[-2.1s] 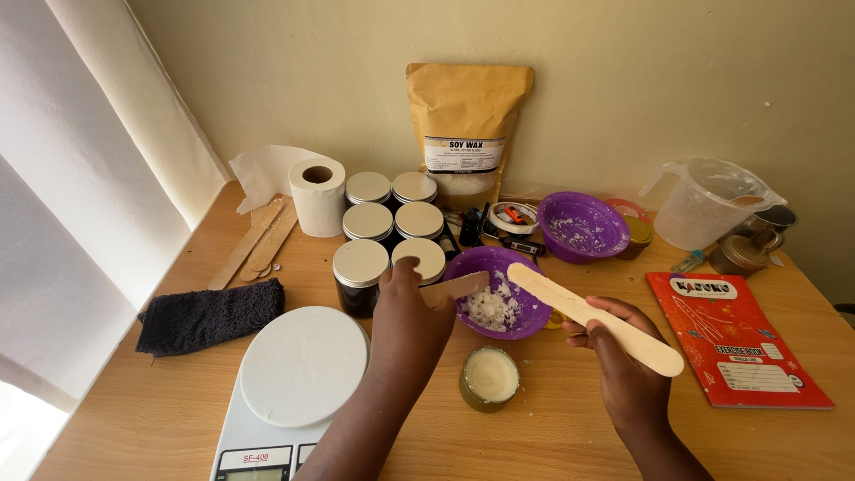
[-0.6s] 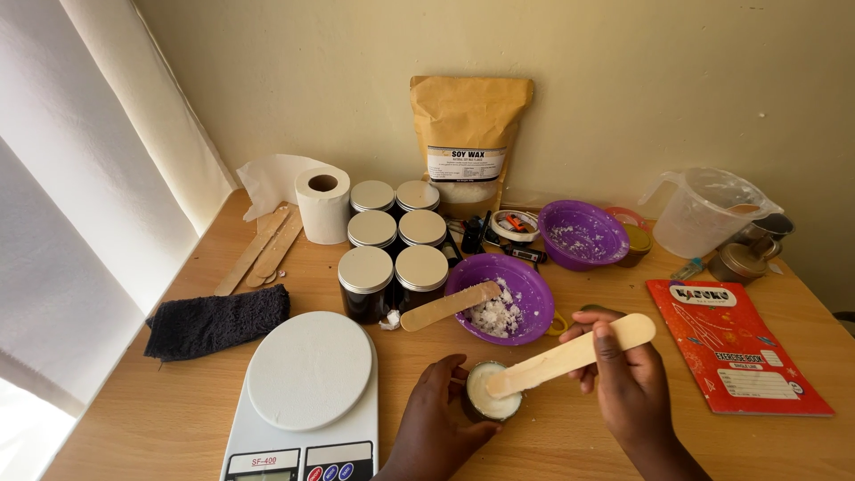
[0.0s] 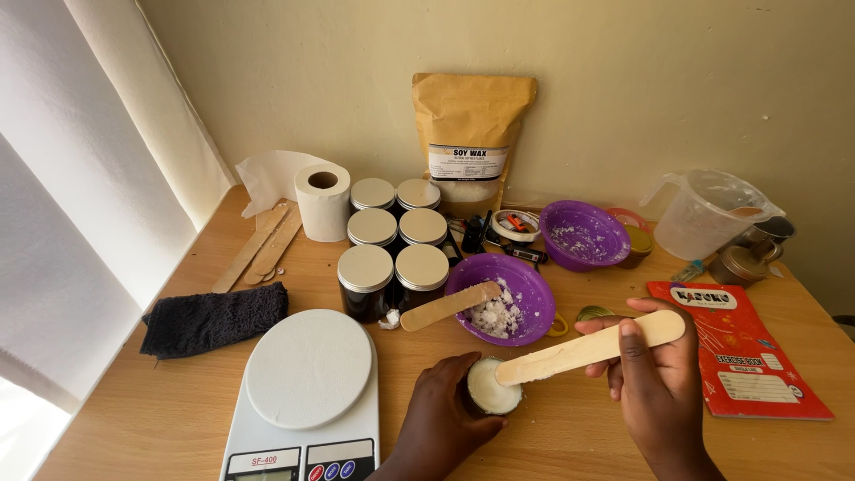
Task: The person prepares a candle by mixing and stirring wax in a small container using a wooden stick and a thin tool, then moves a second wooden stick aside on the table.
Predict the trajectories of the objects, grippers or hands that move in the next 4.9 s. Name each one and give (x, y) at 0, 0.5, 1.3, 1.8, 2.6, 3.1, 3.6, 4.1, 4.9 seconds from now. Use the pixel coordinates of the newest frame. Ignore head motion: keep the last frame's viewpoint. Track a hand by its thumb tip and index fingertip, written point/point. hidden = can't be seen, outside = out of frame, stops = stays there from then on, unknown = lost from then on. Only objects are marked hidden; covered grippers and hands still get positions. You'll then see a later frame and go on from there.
pale wooden stirring stick: (590, 347) (580, 355) (575, 350) (560, 352) (578, 357) (571, 351) (587, 341) (635, 323) (640, 318)
left hand: (504, 428)/(482, 358) (507, 423)/(484, 363) (508, 424)/(483, 362) (508, 424)/(489, 363) (507, 425)/(482, 363) (506, 425)/(485, 365) (498, 422)/(481, 365) (511, 406)/(469, 338) (503, 417)/(452, 338)
right hand: (629, 328)/(628, 309) (617, 336)/(624, 324) (616, 320)/(617, 315) (603, 318)/(603, 316) (613, 335)/(618, 328) (610, 319)/(613, 318) (641, 316)/(643, 317) (708, 324)/(711, 325) (708, 322)/(715, 326)

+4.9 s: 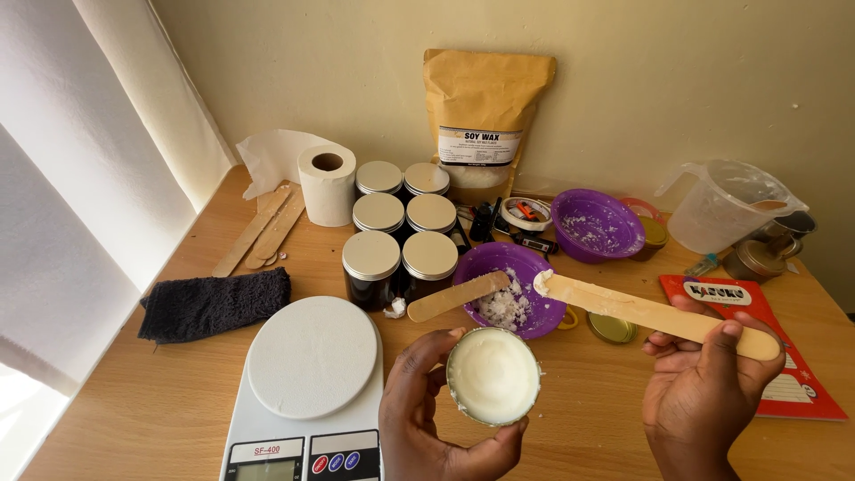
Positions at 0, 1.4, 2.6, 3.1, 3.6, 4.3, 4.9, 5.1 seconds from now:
pale wooden stirring stick: (659, 315) (656, 320) (609, 355) (601, 346) (589, 339) (587, 341) (617, 345) (607, 353)
white digital kitchen scale: (309, 389) (309, 389) (309, 389) (309, 389) (309, 389) (256, 406) stops
left hand: (517, 420)/(464, 335) (513, 408)/(485, 354) (518, 417)/(498, 363) (516, 421)/(503, 367) (470, 420)/(455, 359) (441, 427)/(418, 398) (524, 399)/(496, 348) (521, 402)/(495, 347)
right hand: (732, 322)/(739, 326) (733, 318)/(737, 318) (653, 339)/(663, 332) (649, 323)/(652, 322) (640, 313)/(638, 314) (641, 316)/(639, 317) (665, 328)/(668, 325) (649, 341)/(659, 336)

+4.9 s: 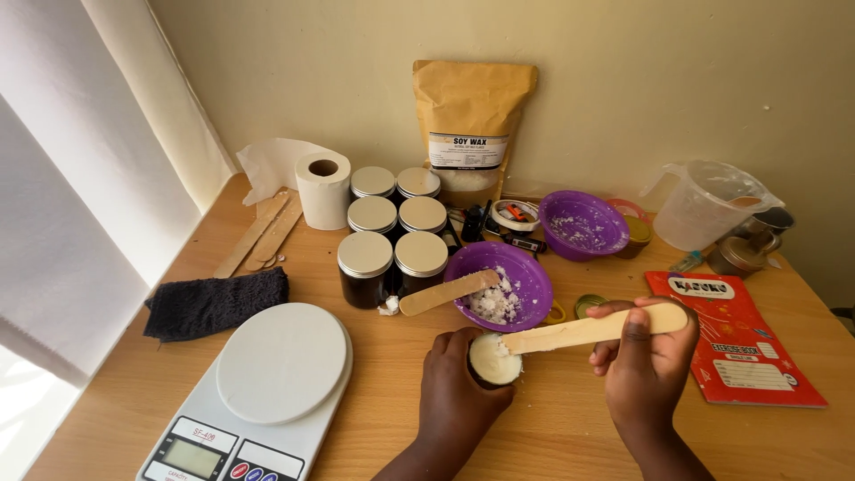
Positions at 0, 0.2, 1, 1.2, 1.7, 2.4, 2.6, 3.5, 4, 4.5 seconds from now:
pale wooden stirring stick: (594, 330) (585, 337) (577, 328) (569, 329) (592, 337) (576, 334) (564, 341) (589, 353) (592, 340) (588, 332)
small jar of white wax: (493, 362) (490, 360) (494, 367) (495, 369) (496, 369) (495, 373) (506, 396) (491, 367) stops
left hand: (510, 386)/(483, 339) (508, 388)/(483, 338) (501, 405)/(488, 333) (495, 409)/(490, 325) (508, 407)/(486, 343) (495, 411)/(495, 350) (493, 437)/(512, 369) (505, 399)/(483, 347) stops
right hand: (638, 312)/(641, 309) (623, 324)/(632, 319) (621, 305)/(623, 305) (613, 302)/(611, 301) (633, 317)/(637, 312) (619, 310)/(618, 310) (607, 302)/(601, 302) (623, 339)/(635, 334) (633, 326)/(639, 325) (636, 316)/(638, 316)

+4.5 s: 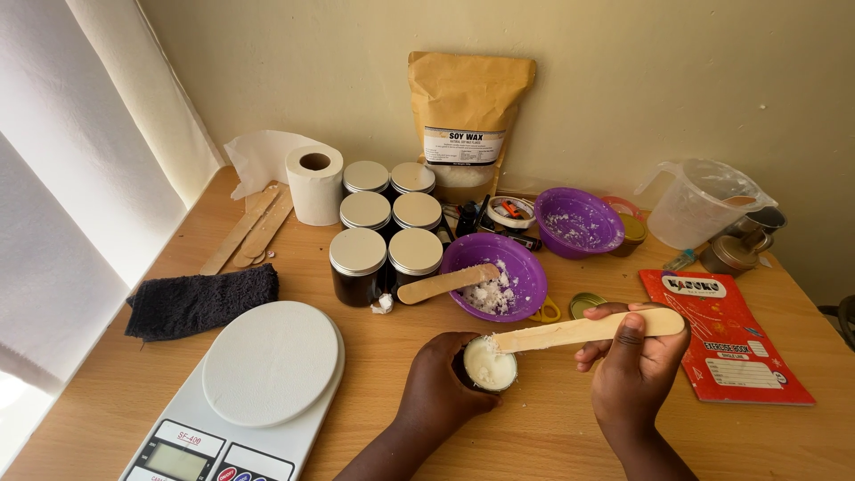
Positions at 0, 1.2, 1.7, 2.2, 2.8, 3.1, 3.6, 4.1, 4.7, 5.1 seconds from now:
pale wooden stirring stick: (588, 331) (570, 325) (562, 325) (567, 326) (590, 336) (586, 333) (570, 332) (600, 334) (597, 336) (589, 333)
left hand: (498, 402)/(484, 343) (493, 414)/(491, 347) (489, 418)/(494, 347) (507, 422)/(472, 331) (498, 406)/(479, 347) (493, 409)/(482, 346) (486, 419)/(495, 351) (499, 415)/(484, 334) (503, 405)/(479, 325) (498, 406)/(487, 331)
right hand: (636, 315)/(639, 315) (621, 301)/(616, 302) (611, 298)/(605, 299) (620, 303)/(614, 304) (637, 322)/(640, 321) (635, 318)/(639, 317) (618, 309)/(614, 310) (651, 314)/(650, 315) (645, 321)/(647, 319) (638, 317)/(641, 318)

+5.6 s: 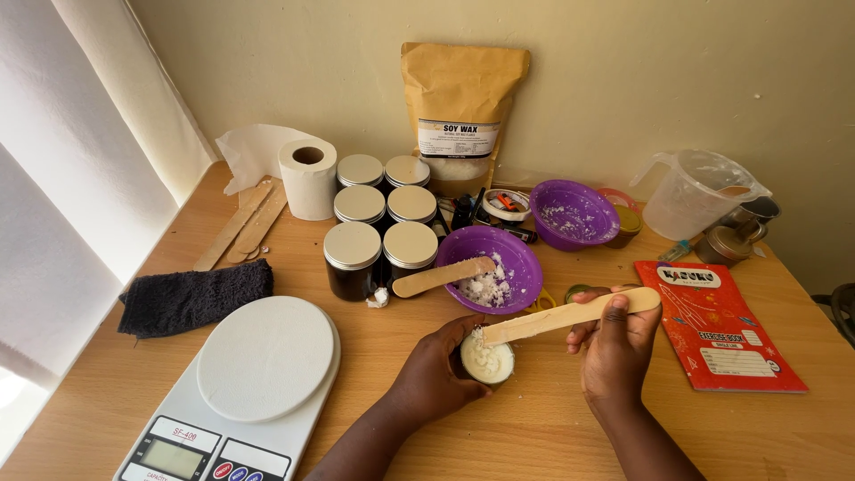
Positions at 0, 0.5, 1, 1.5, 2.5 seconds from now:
pale wooden stirring stick: (572, 315) (580, 319) (589, 330) (575, 324) (583, 334)
left hand: (491, 396)/(489, 319) (491, 397)/(477, 316) (501, 400)/(477, 327) (491, 397)/(483, 330) (496, 392)/(473, 338)
right hand: (622, 293)/(618, 298) (632, 299)/(625, 297) (627, 315)/(633, 310) (619, 306)/(619, 305) (624, 317)/(625, 312)

